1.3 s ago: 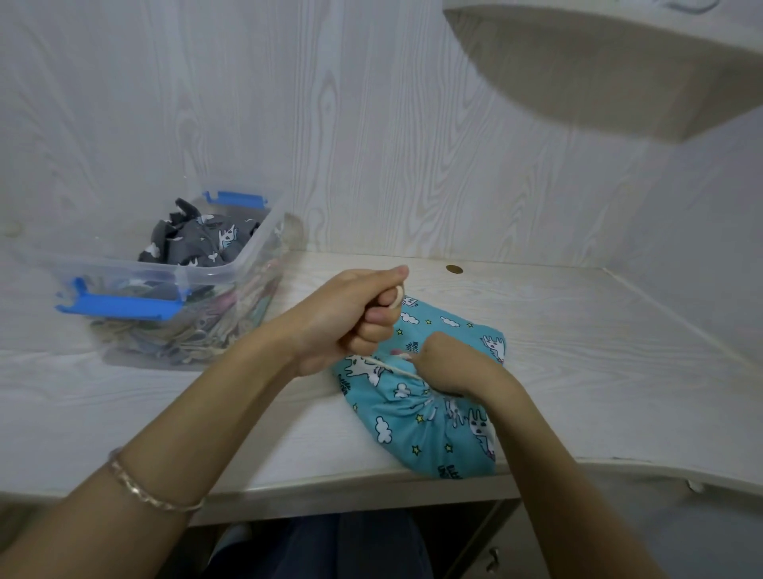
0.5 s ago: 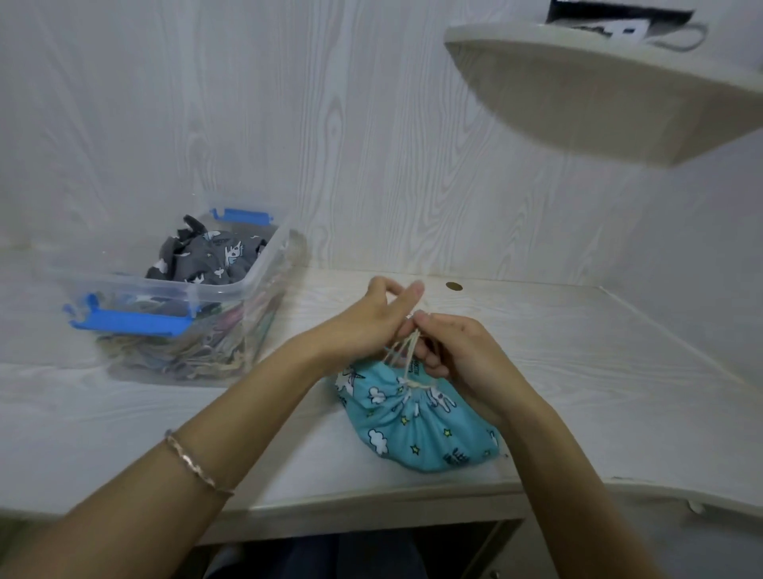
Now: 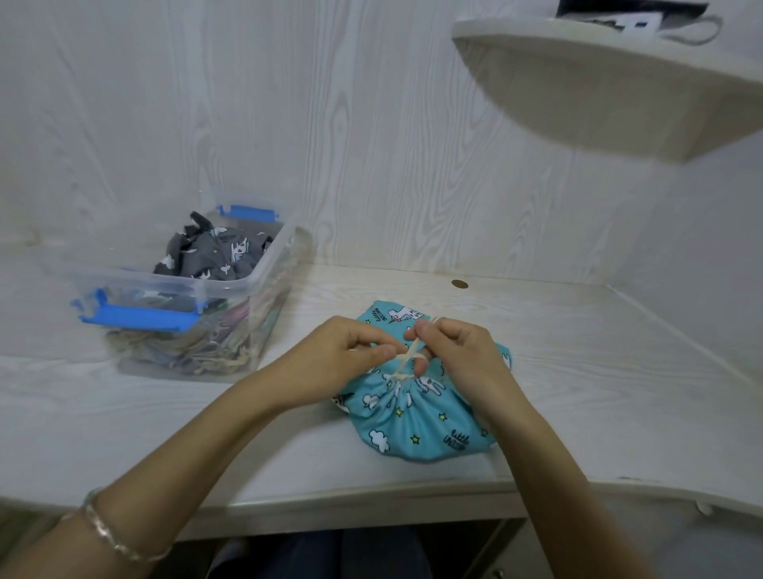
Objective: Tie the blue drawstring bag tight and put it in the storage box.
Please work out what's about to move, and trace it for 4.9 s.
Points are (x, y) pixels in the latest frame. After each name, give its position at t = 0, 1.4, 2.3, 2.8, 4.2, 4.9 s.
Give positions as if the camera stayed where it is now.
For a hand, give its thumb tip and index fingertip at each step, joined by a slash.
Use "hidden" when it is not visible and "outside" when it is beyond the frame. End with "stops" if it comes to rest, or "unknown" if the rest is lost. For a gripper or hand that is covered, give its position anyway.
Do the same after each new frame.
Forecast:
left hand: (400, 347)/(413, 355) (395, 349)/(391, 371) (391, 371)/(384, 378) (371, 384)/(371, 379) (399, 383)/(391, 395) (395, 364)/(388, 388)
right hand: (415, 321)/(399, 338) (398, 357)/(410, 352) (399, 369)/(397, 415) (392, 376)/(387, 369) (391, 385)/(378, 376) (394, 369)/(403, 359)

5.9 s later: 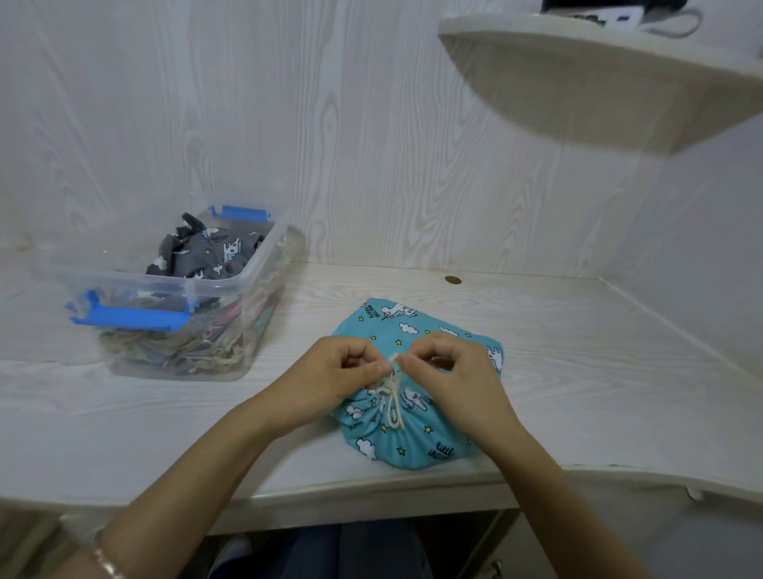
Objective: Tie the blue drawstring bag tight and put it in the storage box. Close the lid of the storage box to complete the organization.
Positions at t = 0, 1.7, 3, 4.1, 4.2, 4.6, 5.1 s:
blue patterned drawstring bag: (415, 383) (141, 49) (180, 228) (138, 241) (133, 239) (123, 239) (133, 220)
clear plastic lid with blue handle: hidden (79, 310) (79, 310) (79, 310) (79, 310) (56, 307) (191, 172)
left hand: (393, 365)/(389, 380) outside/(185, 21) unknown
right hand: (397, 361)/(401, 372) (320, 203)/(316, 212) (234, 285)/(210, 246) (212, 282)/(170, 218) (196, 264)/(164, 203) (206, 253)/(182, 207) (274, 165)/(268, 132)

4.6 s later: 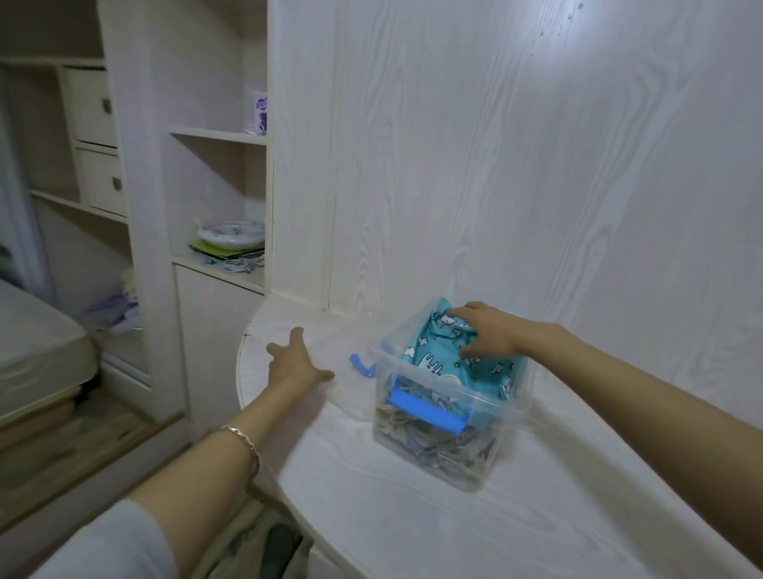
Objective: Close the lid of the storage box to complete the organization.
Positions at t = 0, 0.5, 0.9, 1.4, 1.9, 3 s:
blue patterned drawstring bag: (459, 358) (477, 349) stops
clear plastic lid with blue handle: (348, 368) (479, 291) (452, 338) (451, 353) (447, 353) (570, 394)
clear storage box with blue latches: (447, 404) (447, 404) (447, 404) (447, 404) (447, 404) (576, 468)
left hand: (334, 374)/(299, 333) (435, 278)/(453, 245) (503, 398)/(534, 377) (531, 383)/(499, 339) (483, 358)/(467, 337) (484, 356)/(448, 307)
right hand: (460, 354)/(447, 309) (543, 288)/(542, 258) (503, 305)/(514, 291) (509, 307)/(512, 303) (518, 316)/(516, 322) (754, 479)/outside

